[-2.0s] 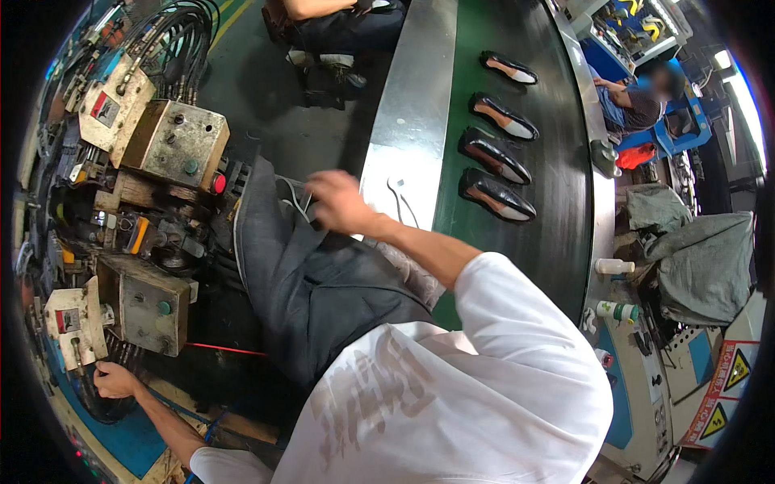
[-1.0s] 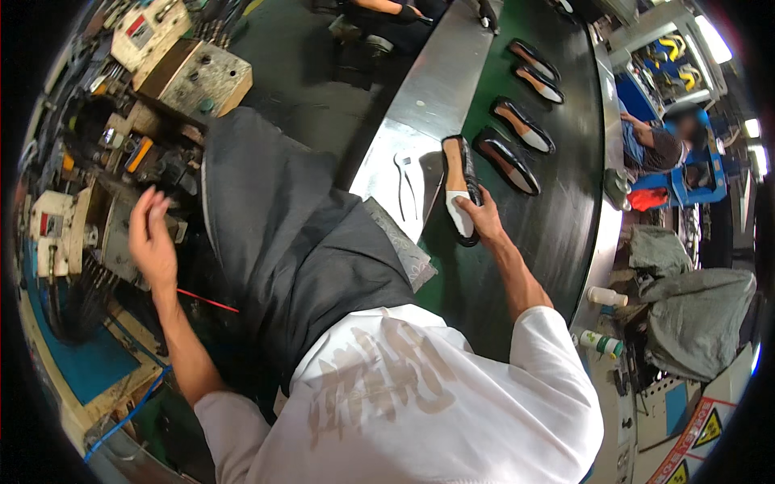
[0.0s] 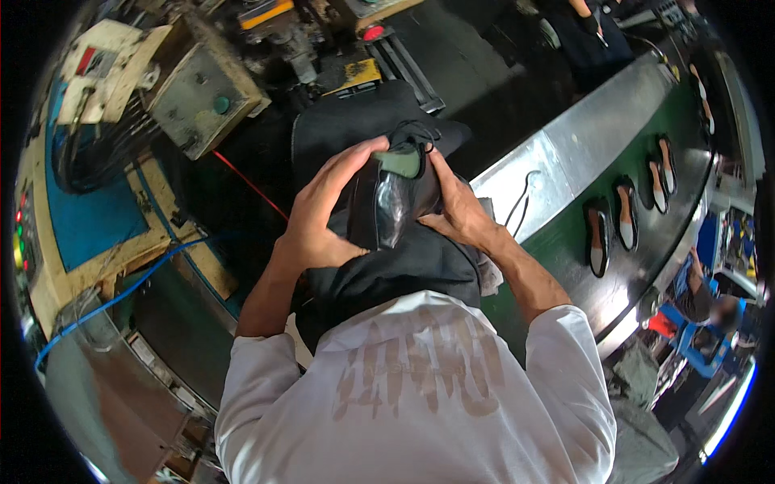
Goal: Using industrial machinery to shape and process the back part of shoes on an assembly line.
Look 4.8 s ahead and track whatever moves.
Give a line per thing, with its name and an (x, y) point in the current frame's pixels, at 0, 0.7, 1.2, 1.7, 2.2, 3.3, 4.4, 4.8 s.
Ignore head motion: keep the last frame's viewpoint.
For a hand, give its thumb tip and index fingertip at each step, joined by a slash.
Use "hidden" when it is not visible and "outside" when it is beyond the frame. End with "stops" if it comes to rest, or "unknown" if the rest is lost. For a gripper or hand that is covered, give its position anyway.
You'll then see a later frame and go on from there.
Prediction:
black leather shoe on a last: (392, 194) (397, 196) (400, 164) (402, 156) (391, 151) outside outside outside
left hand: (389, 232)/(373, 143) (390, 222)/(389, 171) (363, 112)/(357, 77) (362, 101)/(363, 95) (363, 100)/(362, 103) (344, 97)/(342, 88) (314, 104)/(312, 101) (325, 104)/(323, 100)
right hand: (419, 220)/(429, 147) (416, 222)/(427, 162) (415, 200)/(420, 143) (431, 222)/(401, 191) (425, 216)/(394, 186) (251, 8)/outside outside outside

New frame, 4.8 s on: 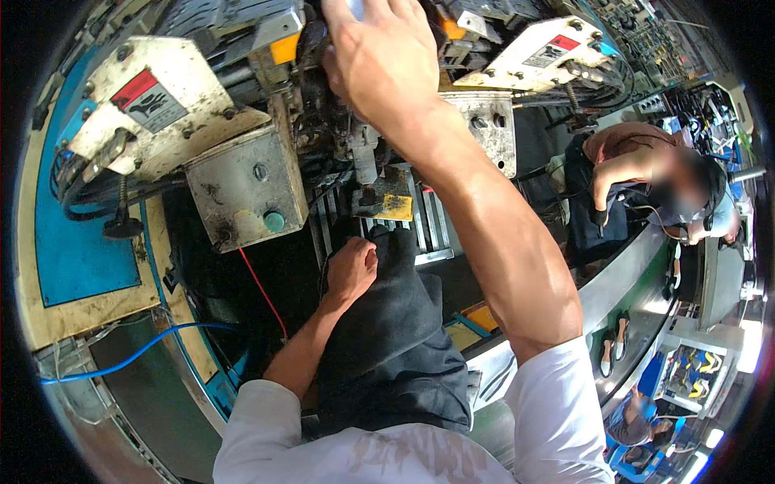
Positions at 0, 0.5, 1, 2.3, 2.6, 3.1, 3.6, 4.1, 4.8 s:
black leather shoe on a last: (546, 390) (546, 390) (533, 390) (471, 341) (439, 329) (423, 367) (430, 335) (424, 313) (456, 306)
left hand: (372, 254)/(371, 248) (360, 247)/(358, 242) (352, 235)/(352, 228) (497, 333)/(511, 321) (435, 369)/(459, 361) (437, 424)/(459, 389) (457, 398)/(465, 345) (420, 291)/(410, 268) (339, 210)/(343, 198)
right hand: (343, 52)/(342, 8) (363, 161)/(367, 109) (523, 424)/(540, 418) (471, 386)/(494, 344) (441, 385)/(479, 329) (433, 378)/(475, 346) (439, 382)/(474, 330) (432, 384)/(430, 363) (459, 371)/(468, 343)

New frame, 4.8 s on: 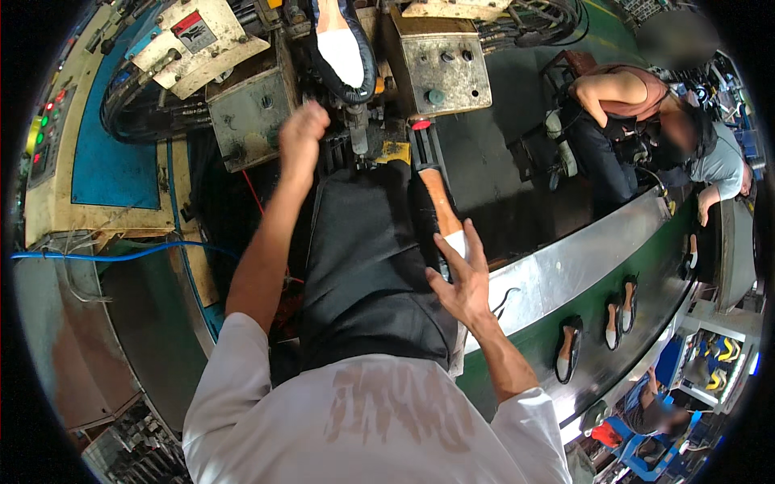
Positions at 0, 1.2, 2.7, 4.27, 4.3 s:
black leather shoe on a last: (340, 46) (308, 220) (286, 231) (122, 285) (122, 285)
black leather shoe on a last: (438, 220) (348, 24) outside hidden hidden
left hand: (322, 112)/(329, 110) (284, 211)/(309, 212) (279, 229)/(298, 230) (213, 278)/(220, 280) (231, 278)/(238, 280)
right hand: (434, 275)/(440, 239) (328, 79)/(333, 36) (332, 14)/outside (524, 318)/(535, 306) (537, 331)/(553, 317)

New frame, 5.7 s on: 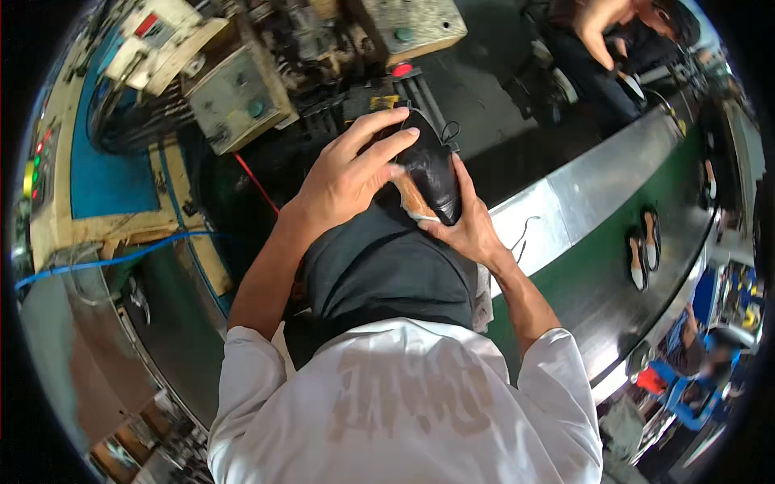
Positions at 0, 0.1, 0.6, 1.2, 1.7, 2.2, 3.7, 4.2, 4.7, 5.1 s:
black leather shoe on a last: hidden hidden hidden (295, 19) (295, 19) (259, 33) (299, 166) (306, 165) (305, 162) (300, 166)
black leather shoe on a last: (426, 169) (385, 171) (384, 175) (381, 166) (406, 146) outside (297, 6) (297, 6) (297, 6) outside
left hand: (400, 170)/(413, 133) (373, 198)/(372, 133) (360, 138)/(355, 116) (350, 126)/(349, 123) (312, 78)/(320, 82) (238, 38)/(257, 24) (290, 172)/(284, 162) (295, 171)/(289, 160) stops
right hand: (424, 226)/(455, 155) (409, 227)/(428, 151) (403, 231)/(413, 162) (409, 229)/(384, 199) (419, 202)/(409, 161) (332, 27)/outside (328, 80)/(335, 74) (323, 75)/(330, 66) (321, 76)/(330, 64) (274, 56)/(247, 26)

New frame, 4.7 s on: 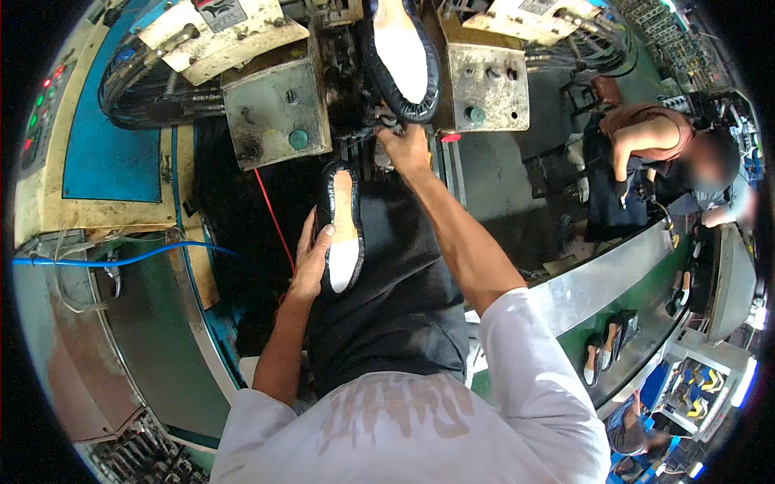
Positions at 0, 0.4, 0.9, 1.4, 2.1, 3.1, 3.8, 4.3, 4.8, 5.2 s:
black leather shoe on a last: (341, 227) (337, 233) (336, 228) (344, 220) (202, 292) hidden (116, 280) stops
black leather shoe on a last: (401, 54) (386, 23) outside outside outside stops
black leather shoe on a last: (591, 362) (591, 362) (591, 362) (591, 362) (591, 362) (591, 362) (588, 358) (578, 353) (552, 370) (515, 359)
left hand: (329, 228)/(319, 208) (328, 226)/(318, 209) (327, 235)/(317, 212) (333, 240)/(321, 215) (201, 292)/(186, 289) (165, 281)/(171, 282) (239, 261)/(243, 269) (228, 269)/(230, 276) (477, 263)/(489, 258) (477, 261)/(490, 251)
right hand: (379, 133)/(390, 120) (364, 123)/(350, 74) (366, 38)/(359, 5) outside (453, 179)/(441, 160) (484, 305)/(485, 292) (574, 369)/(590, 365) (565, 361)/(583, 355) (528, 362)/(537, 359) (460, 328)/(484, 284)

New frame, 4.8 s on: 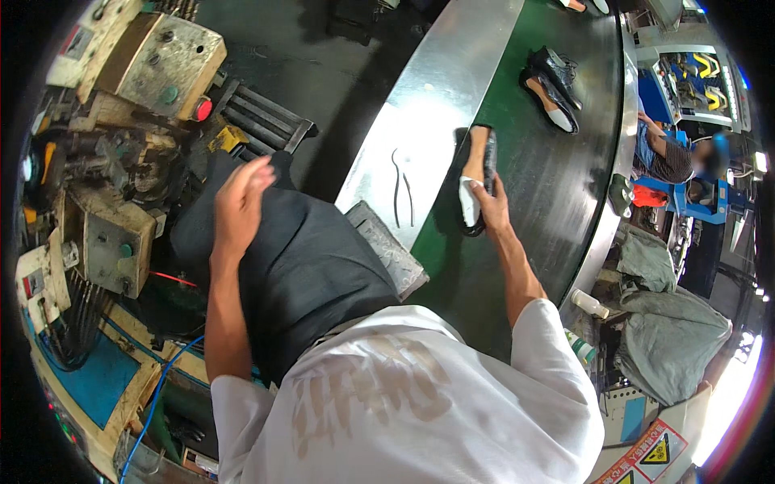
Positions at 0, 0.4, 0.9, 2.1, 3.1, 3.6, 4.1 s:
black leather shoe on a last: hidden hidden hidden hidden (94, 148) (148, 299) (201, 291)
black leather shoe on a last: (476, 179) (226, 270) (165, 312) (193, 289) (165, 141) (87, 139) (85, 134)
left hand: (257, 180)/(265, 163) (222, 195)/(221, 176) (179, 291)/(161, 282) (173, 269)/(177, 256) (54, 173)/(67, 157) (133, 323)/(140, 284) (189, 296)/(190, 281)
right hand: (469, 184)/(485, 170) (295, 247)/(292, 183) (260, 277)/(221, 213) (247, 298)/(199, 289) (181, 204)/(136, 184) (88, 198)/(59, 194) (81, 201)/(57, 193)

